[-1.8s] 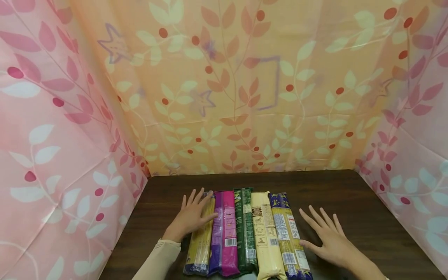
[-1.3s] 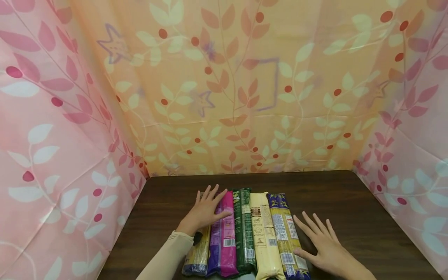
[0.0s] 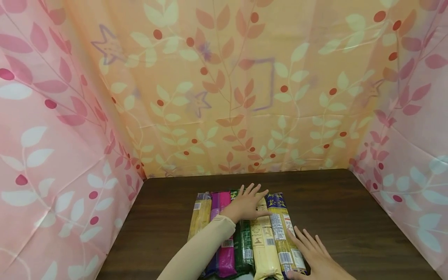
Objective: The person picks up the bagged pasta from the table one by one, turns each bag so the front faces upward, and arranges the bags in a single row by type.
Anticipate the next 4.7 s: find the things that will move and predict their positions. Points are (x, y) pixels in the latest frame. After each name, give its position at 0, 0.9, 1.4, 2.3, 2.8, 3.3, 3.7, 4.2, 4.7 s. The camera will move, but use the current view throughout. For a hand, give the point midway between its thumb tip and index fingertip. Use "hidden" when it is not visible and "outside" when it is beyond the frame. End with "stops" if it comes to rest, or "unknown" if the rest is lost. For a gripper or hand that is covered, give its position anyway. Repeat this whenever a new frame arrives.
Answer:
yellow pasta bag with blue ends: (284, 233) (284, 233) (284, 233) (285, 233) (285, 229) (282, 226) (281, 226) (281, 220) (282, 217)
left hand: (270, 203) (276, 203) (276, 204) (276, 200) (277, 192) (272, 191) (267, 192) (266, 184) (265, 181)
right hand: (286, 252) (286, 254) (292, 256) (291, 256) (290, 251) (289, 250) (291, 248) (293, 247) (294, 242)

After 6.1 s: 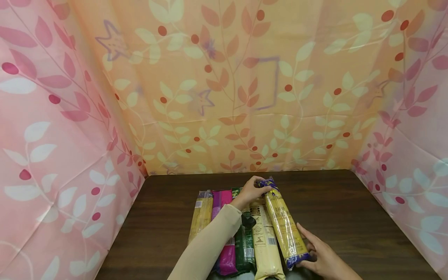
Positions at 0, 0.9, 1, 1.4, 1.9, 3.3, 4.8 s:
yellow pasta bag with blue ends: (284, 222) (292, 218) (292, 217) (295, 218) stops
left hand: (268, 185) (275, 184) (276, 185) (277, 187) (279, 186) (263, 198) (263, 202)
right hand: (296, 244) (302, 241) (302, 241) (306, 240) (308, 237) (284, 246) (271, 259)

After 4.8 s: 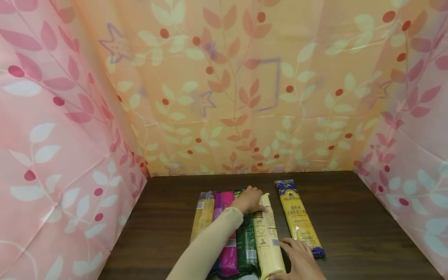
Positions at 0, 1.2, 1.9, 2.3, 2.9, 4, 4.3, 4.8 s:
cream-colored pasta bag: (267, 234) (272, 228) (272, 222) (270, 219) (272, 218) (268, 217) (269, 218) (271, 219)
left hand: (265, 204) (270, 188) (259, 181) (254, 179) (256, 177) (258, 177) (259, 178) (256, 175)
right hand: (273, 261) (277, 250) (282, 239) (280, 238) (280, 240) (279, 243) (281, 241) (283, 243)

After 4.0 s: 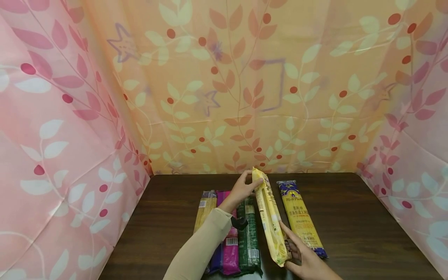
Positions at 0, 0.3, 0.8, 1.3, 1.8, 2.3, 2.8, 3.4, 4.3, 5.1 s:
left hand: (260, 176) (262, 178) (259, 175) (262, 179) (263, 184) (263, 187) (263, 188) (260, 187) (253, 194) (248, 199)
right hand: (280, 242) (283, 241) (285, 242) (285, 241) (282, 240) (281, 239) (280, 239) (279, 240) (269, 245) (252, 259)

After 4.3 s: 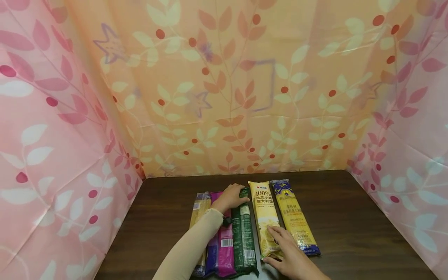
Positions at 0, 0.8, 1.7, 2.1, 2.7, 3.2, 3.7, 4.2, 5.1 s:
green and red pasta bag: (243, 232) (243, 232) (242, 232) (240, 229) (240, 227) (239, 225) (240, 221) (243, 216) (246, 215)
left hand: (247, 194) (242, 199) (241, 199) (239, 196) (240, 191) (237, 189) (235, 183) (235, 180) (235, 176)
right hand: (263, 245) (248, 260) (244, 260) (240, 258) (238, 253) (236, 247) (240, 241) (245, 240) (251, 239)

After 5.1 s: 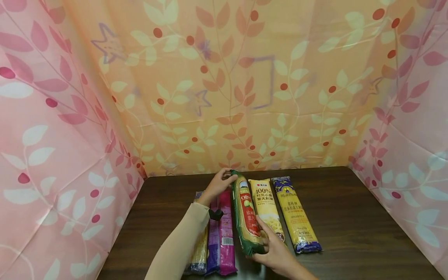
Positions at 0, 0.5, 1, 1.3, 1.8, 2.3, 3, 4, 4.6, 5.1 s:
left hand: (235, 174) (237, 178) (240, 182) (240, 183) (240, 185) (237, 187) (233, 184) (228, 197) (224, 198) (222, 198)
right hand: (251, 236) (253, 238) (249, 237) (246, 237) (244, 239) (242, 239) (242, 241) (230, 259) (226, 263) (223, 261)

